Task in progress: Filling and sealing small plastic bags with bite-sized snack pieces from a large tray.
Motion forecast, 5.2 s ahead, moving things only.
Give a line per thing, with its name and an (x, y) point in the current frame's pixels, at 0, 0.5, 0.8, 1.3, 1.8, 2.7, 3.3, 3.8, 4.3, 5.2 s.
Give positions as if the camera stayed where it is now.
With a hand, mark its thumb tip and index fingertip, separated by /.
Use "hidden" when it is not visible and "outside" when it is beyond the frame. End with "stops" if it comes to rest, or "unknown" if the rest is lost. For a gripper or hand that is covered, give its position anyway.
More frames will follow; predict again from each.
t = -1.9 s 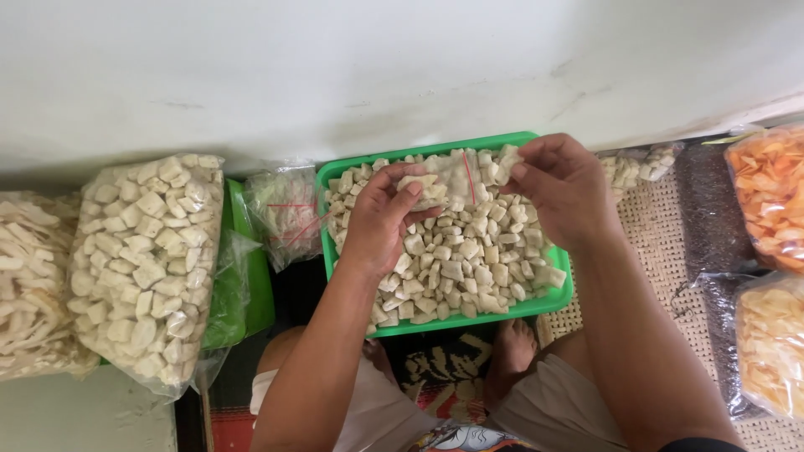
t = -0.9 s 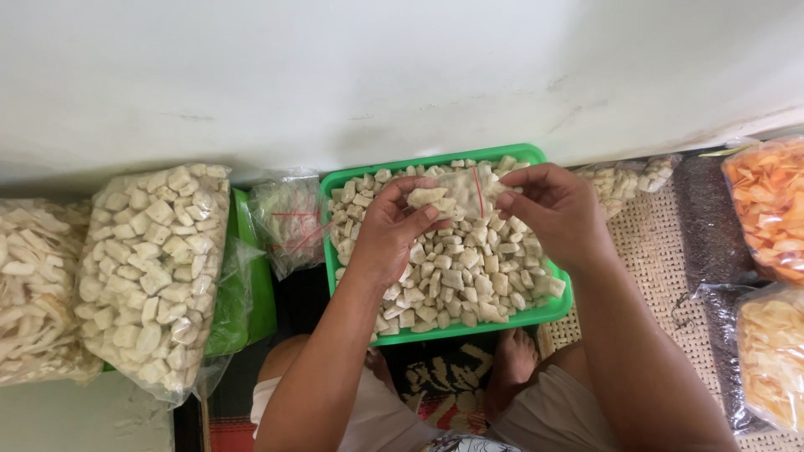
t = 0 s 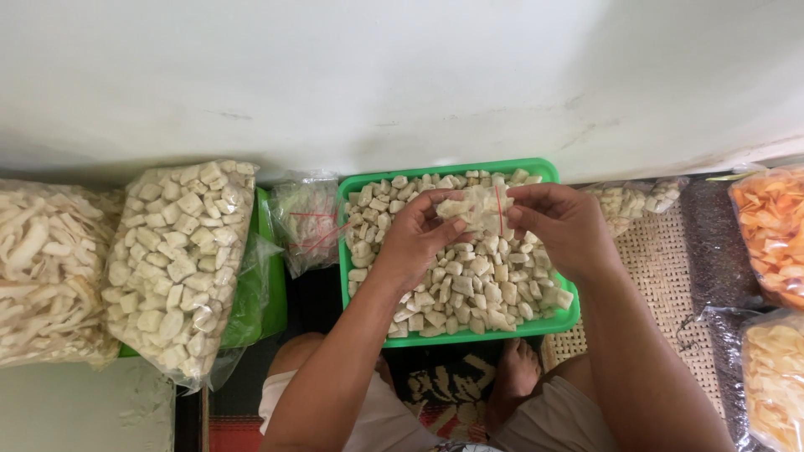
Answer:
small clear zip bag of snacks with red seal line: (476, 210) (474, 210) (475, 214) (478, 213) (477, 213) (478, 224) (474, 218) (475, 218) (475, 229) (473, 215)
right hand: (511, 214)/(514, 195) (509, 222)/(517, 202) (509, 228)/(513, 210) (510, 234)/(518, 218) (510, 230)/(516, 210) (501, 236)/(510, 220) (493, 220)/(500, 212) (495, 210)/(502, 204) (496, 224)/(494, 201) (498, 217)/(500, 205)

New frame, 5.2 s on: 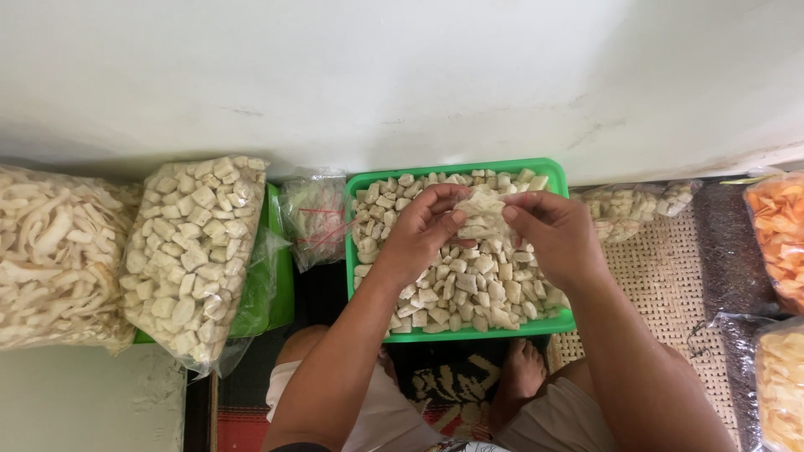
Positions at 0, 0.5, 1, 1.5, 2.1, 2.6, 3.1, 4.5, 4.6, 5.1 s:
small clear zip bag of snacks with red seal line: (482, 213) (483, 213) (470, 215) (463, 219) (475, 217) (477, 220) (473, 217) (481, 223) stops
left hand: (462, 212)/(466, 191) (469, 217)/(471, 193) (440, 195)/(456, 194) (440, 195)/(452, 190) (472, 216)/(472, 186) (482, 224)/(471, 184) (477, 224)/(465, 185) (455, 206)/(461, 200) (456, 203)/(463, 201) (475, 211)/(472, 186)
right hand: (507, 216)/(509, 204) (504, 213)/(503, 200) (495, 218)/(497, 209) (477, 232)/(495, 223) (494, 222)/(514, 198) (499, 219)/(524, 201) (494, 225)/(513, 182) (503, 220)/(518, 198) (500, 223)/(516, 198) (501, 215)/(513, 194)

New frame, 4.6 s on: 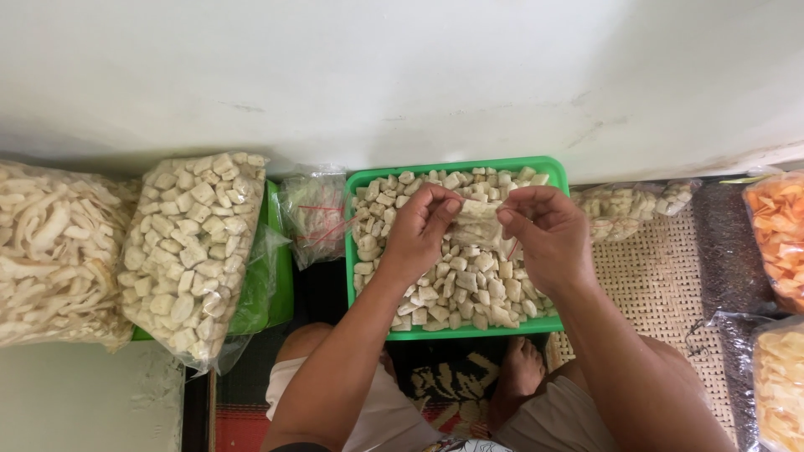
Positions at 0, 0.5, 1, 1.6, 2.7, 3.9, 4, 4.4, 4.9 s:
left hand: (457, 201)/(463, 200) (475, 209)/(473, 184) (478, 225)/(476, 203) (481, 230)/(478, 211) (472, 233)/(463, 172) (481, 220)/(477, 193) (475, 217)/(473, 191) (473, 215)/(476, 195) (470, 209)/(477, 190)
right hand: (500, 221)/(516, 197) (502, 214)/(513, 193) (494, 222)/(502, 211) (490, 223)/(491, 219) (514, 236)/(517, 176) (521, 209)/(518, 207) (514, 222)/(514, 211) (515, 223)/(510, 218) (515, 227)/(512, 222)

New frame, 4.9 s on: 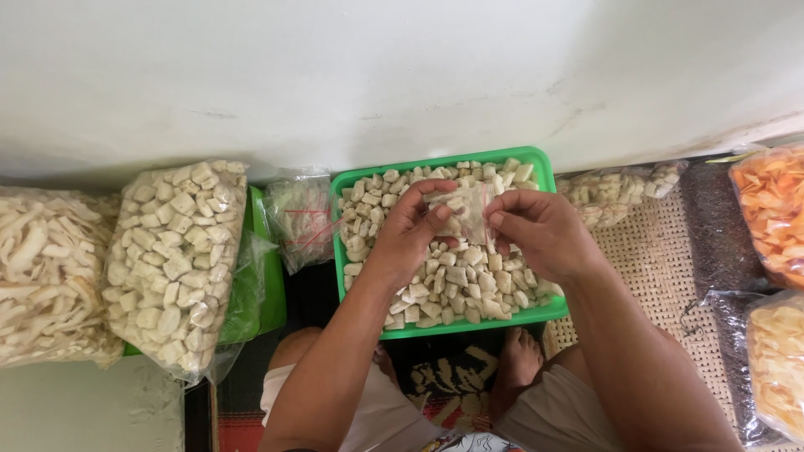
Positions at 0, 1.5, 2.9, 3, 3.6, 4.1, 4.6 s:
left hand: (448, 204)/(454, 184) (452, 215)/(455, 213) (453, 217)/(456, 215) stops
right hand: (495, 219)/(491, 215) (467, 228)/(465, 219) (464, 231)/(465, 230) (467, 227)/(466, 227) (458, 224)/(457, 217) (461, 227)/(466, 224) (467, 233)/(467, 225)

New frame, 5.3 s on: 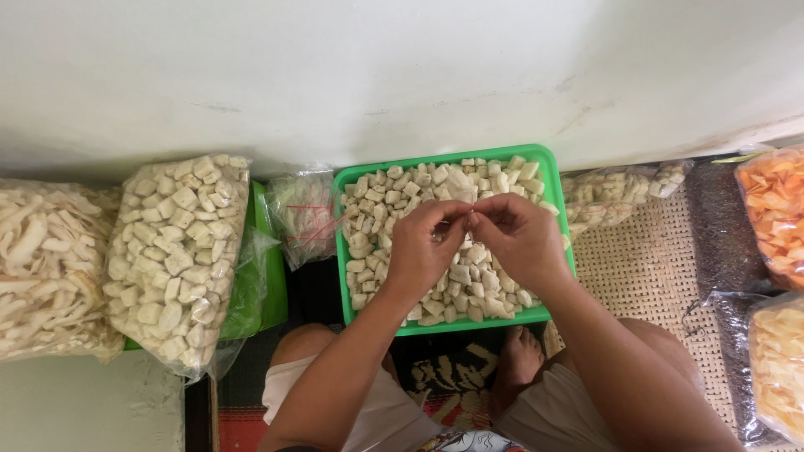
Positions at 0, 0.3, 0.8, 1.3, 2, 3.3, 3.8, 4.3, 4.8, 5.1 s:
small clear zip bag of snacks with red seal line: (460, 200) (466, 199) (471, 199) (463, 216) stops
left hand: (469, 219)/(471, 210) (480, 224)/(475, 204) (468, 220)/(471, 207) (457, 210)/(463, 207) (453, 210)/(452, 206) (470, 219)/(463, 205) (470, 221)/(464, 205) (465, 218)/(461, 200) stops

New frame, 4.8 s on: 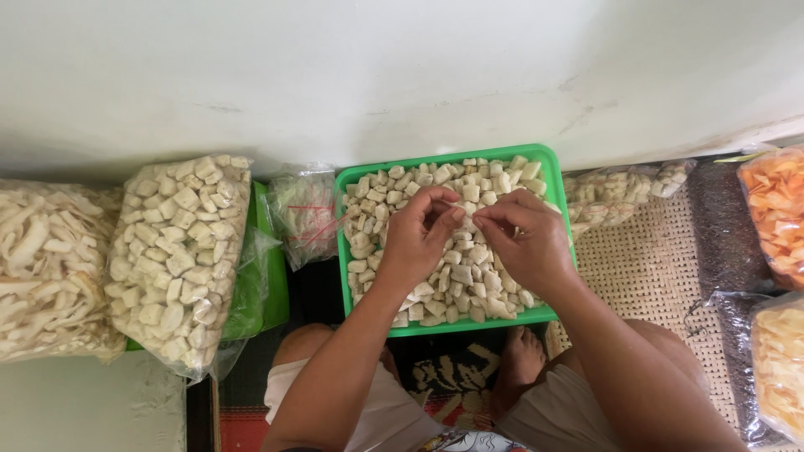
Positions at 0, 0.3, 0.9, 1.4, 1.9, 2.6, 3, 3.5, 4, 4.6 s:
left hand: (462, 208)/(460, 200) (463, 211)/(455, 196) (460, 215)/(451, 183) (462, 218)/(448, 185) (462, 218)/(455, 189) (464, 217)/(457, 194) (461, 219)/(456, 195) (464, 222)/(459, 200) (465, 218)/(455, 193) (462, 219)/(454, 192)
right hand: (478, 222)/(480, 218) (472, 220)/(477, 217) (467, 226)/(470, 221) (474, 222)/(470, 223) (471, 227)/(471, 225) (476, 230)/(471, 227) (477, 228)/(476, 229) (472, 236)/(474, 230) (479, 231)/(477, 230) (477, 238)/(477, 233)

